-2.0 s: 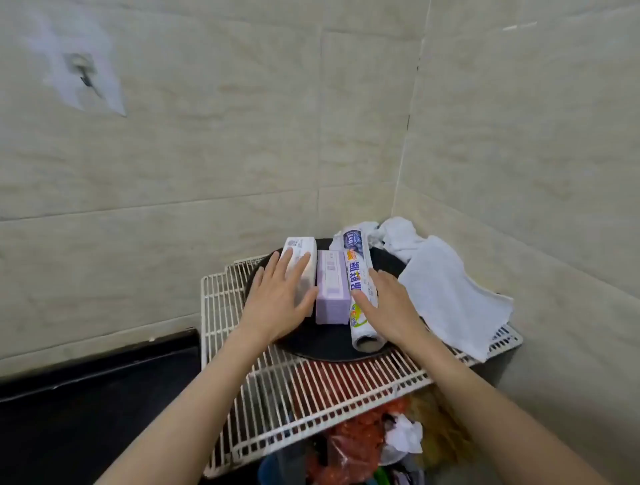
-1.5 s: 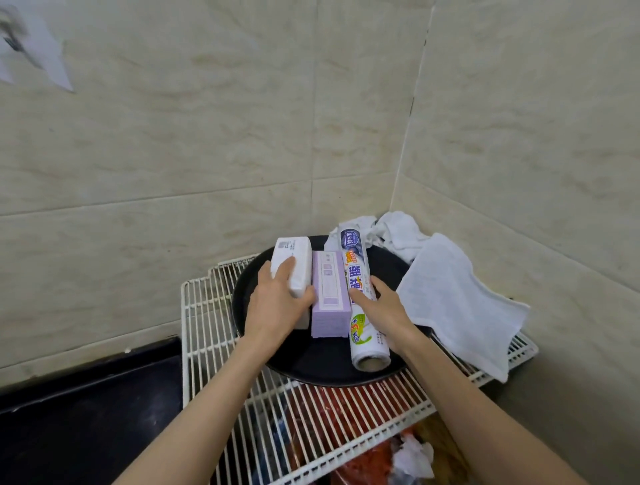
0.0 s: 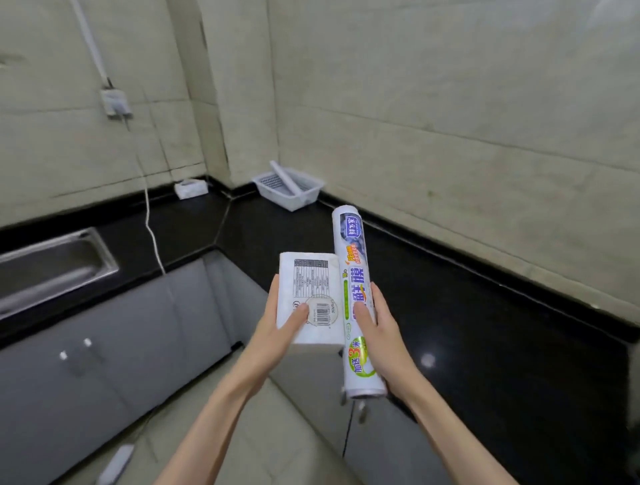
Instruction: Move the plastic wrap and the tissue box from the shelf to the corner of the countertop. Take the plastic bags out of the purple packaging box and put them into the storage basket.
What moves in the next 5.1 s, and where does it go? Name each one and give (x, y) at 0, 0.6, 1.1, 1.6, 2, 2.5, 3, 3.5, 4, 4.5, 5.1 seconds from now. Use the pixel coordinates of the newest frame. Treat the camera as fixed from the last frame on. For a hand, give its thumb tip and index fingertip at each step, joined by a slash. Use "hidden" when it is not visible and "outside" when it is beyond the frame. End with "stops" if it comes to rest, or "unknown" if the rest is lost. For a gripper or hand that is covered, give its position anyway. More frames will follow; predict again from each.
white tissue pack: (310, 300) (230, 240) (214, 228) (206, 202) (202, 192) (197, 193) stops
thick plastic wrap roll: (357, 300) (258, 236) (256, 225) (254, 211) (253, 207) (252, 204) (256, 207) stops
printed paper sleeve of plastic wrap: (357, 297) (258, 234) (255, 224) (253, 210) stops
left hand: (308, 301)/(301, 267) (228, 234)/(223, 221) (213, 219)/(209, 212) (203, 198)/(197, 189) (197, 197)/(201, 183) (211, 194)/(211, 183) (260, 210)/(269, 196) (359, 285)/(381, 267) (617, 397)/outside outside outside
right hand: (353, 304)/(351, 280) (252, 230)/(251, 222) (250, 214)/(259, 211) (248, 207)/(256, 200) (251, 208)/(258, 200) (251, 204)/(259, 198) (277, 214)/(290, 203) (381, 308)/(415, 296) outside outside outside

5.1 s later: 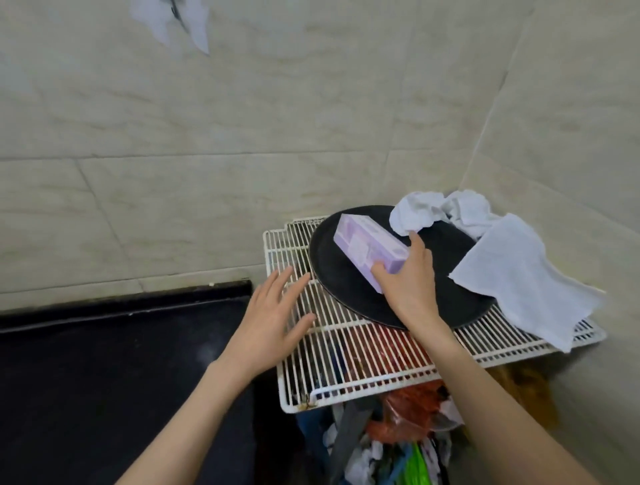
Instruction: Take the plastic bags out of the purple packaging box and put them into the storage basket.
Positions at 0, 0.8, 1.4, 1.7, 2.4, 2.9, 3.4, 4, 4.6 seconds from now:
purple packaging box: (371, 250) outside hidden hidden hidden hidden outside hidden outside

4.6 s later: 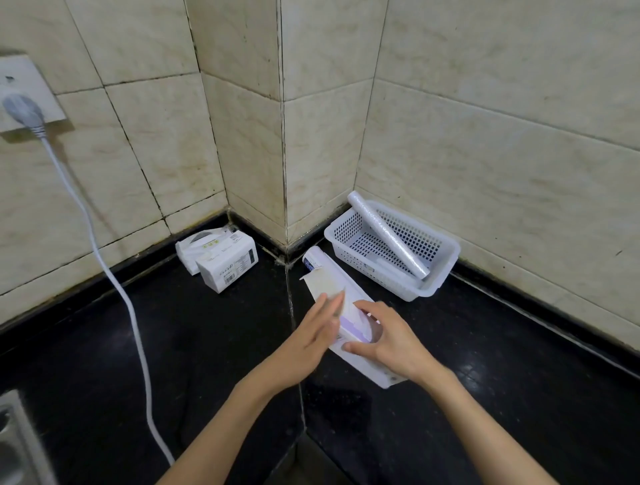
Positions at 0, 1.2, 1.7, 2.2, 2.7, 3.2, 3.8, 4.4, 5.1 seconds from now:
purple packaging box: (362, 340) (369, 322) (382, 323) (381, 319) (393, 332) (475, 361) (482, 332) (462, 337) (486, 334)
bundle of clear zip bags: hidden (308, 328) (314, 329) (309, 330) (312, 329) (363, 318) (384, 306) (454, 377) (413, 346)
left hand: (341, 316)/(348, 287) (314, 316)/(305, 313) (311, 331)/(302, 318) (318, 318)/(307, 318) (312, 329)/(300, 320) (345, 318)/(333, 308) (370, 304)/(357, 298) (446, 357)/(449, 325) (399, 335)/(399, 331)
right hand: (340, 346)/(346, 305) (340, 332)/(340, 301) (353, 330)/(346, 298) (350, 324)/(340, 287) (366, 335)/(360, 302) (453, 344)/(473, 323) (466, 324)/(472, 307) (467, 345)/(461, 310) (474, 337)/(478, 308)

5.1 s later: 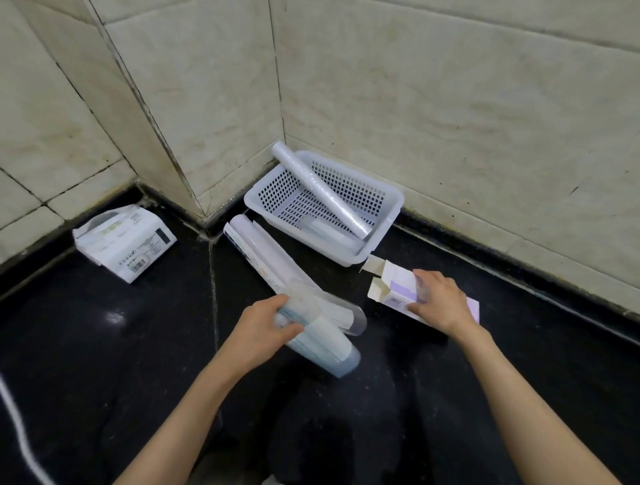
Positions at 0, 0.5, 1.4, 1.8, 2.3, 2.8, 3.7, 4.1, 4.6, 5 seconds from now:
purple packaging box: (425, 298) (416, 309) stops
bundle of clear zip bags: (318, 335) (310, 341) (276, 336) (299, 360) (316, 364) (322, 373) (319, 380) (328, 380) (331, 389) (320, 391)
left hand: (303, 323)/(301, 320) (298, 338)/(302, 333) (253, 344)/(250, 331) (280, 370)/(275, 360) (287, 369)/(276, 354) (295, 365)/(306, 345) (303, 384)/(301, 370) (301, 380)/(315, 356) (312, 380)/(319, 380) (319, 385)/(311, 358)
right hand: (408, 304)/(416, 270) (321, 309)/(313, 288) (322, 420)/(318, 375) (332, 404)/(328, 372) (352, 421)/(344, 403) (345, 379)/(345, 380) (340, 369)/(340, 373) (345, 365)/(364, 354) (345, 377)/(357, 372) (334, 363)/(326, 370)

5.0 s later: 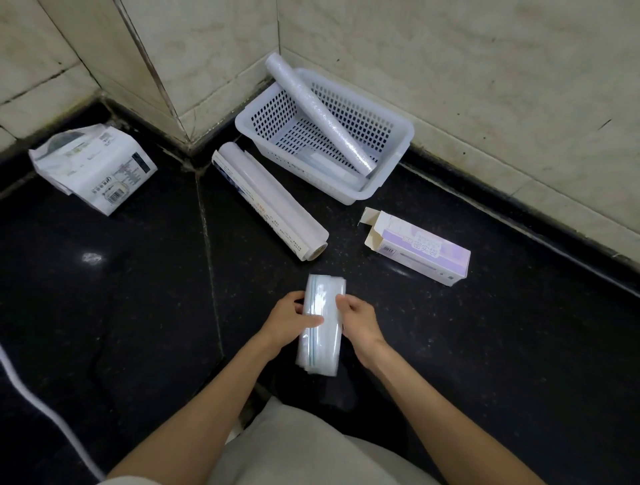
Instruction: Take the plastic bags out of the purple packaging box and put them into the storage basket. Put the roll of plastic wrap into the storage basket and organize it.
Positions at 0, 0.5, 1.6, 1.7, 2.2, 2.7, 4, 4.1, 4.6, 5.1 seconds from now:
thick plastic wrap roll: (272, 201) (272, 201) (272, 201) (272, 201) (272, 201) (272, 201) (299, 194) (319, 187) (405, 206) (406, 169)
printed paper sleeve of plastic wrap: (262, 209) (262, 209) (262, 209) (262, 209) (262, 209) (262, 209) (263, 216) (281, 221) (356, 275) (368, 267)
bundle of clear zip bags: (322, 325) (323, 293) (332, 267) (333, 251) (343, 130) (320, 164) (331, 169) stops
left hand: (322, 319)/(312, 295) (324, 297)/(311, 264) (333, 260)/(329, 242) (334, 242)/(330, 226) (287, 167)/(288, 144) (291, 174)/(298, 148) (211, 231)/(222, 224) (234, 242)/(244, 233) (321, 297)/(332, 294) (320, 227)/(331, 210)
right hand: (337, 299)/(327, 306) (331, 288)/(331, 277) (339, 280)/(334, 271) (336, 265)/(332, 258) (349, 137)/(355, 135) (341, 169)/(337, 155) (299, 210)/(309, 199) (320, 205)/(329, 190) (402, 227)/(410, 213) (406, 189)/(414, 173)

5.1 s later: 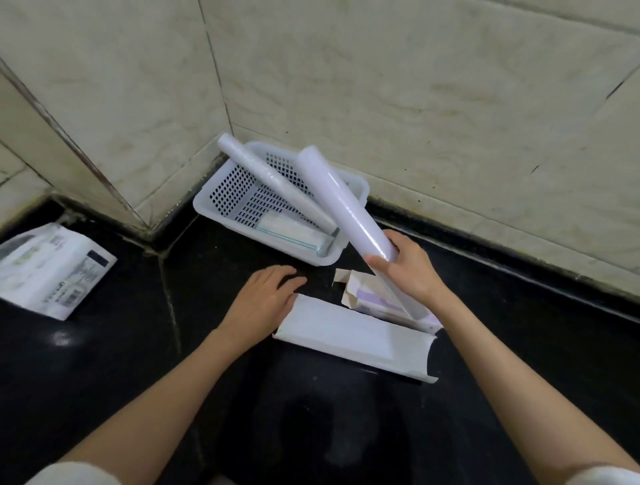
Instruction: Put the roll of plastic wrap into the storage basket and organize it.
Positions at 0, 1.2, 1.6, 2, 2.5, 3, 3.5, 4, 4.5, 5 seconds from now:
white tissue pack: (58, 274) (58, 274) (58, 274) (66, 268) (17, 226) (21, 247) (28, 258) stops
thick plastic wrap roll: (363, 233) (272, 182) (276, 189) (276, 189) (276, 189) (276, 189) (276, 189) (276, 189) (277, 182) (277, 164)
thin plastic wrap roll: (278, 184) (278, 184) (278, 184) (278, 184) (278, 184) (278, 184) (278, 184) (274, 163) (291, 137) (283, 139)
left hand: (289, 301)/(297, 281) (245, 238)/(248, 212) (201, 279)/(205, 254) (58, 291)/(20, 258) outside (28, 279)/outside (104, 272)/(101, 246) (238, 191)/(246, 169) (250, 192)/(264, 168) (249, 174)/(256, 145)
right hand: (365, 255)/(371, 236) (288, 197)/(292, 182) (215, 227)/(221, 201) (161, 318)/(158, 277) (161, 319)/(159, 277) (163, 318)/(160, 277) (172, 267)/(168, 231) (289, 176)/(296, 172) (303, 164)/(313, 154) (301, 165)/(307, 152)

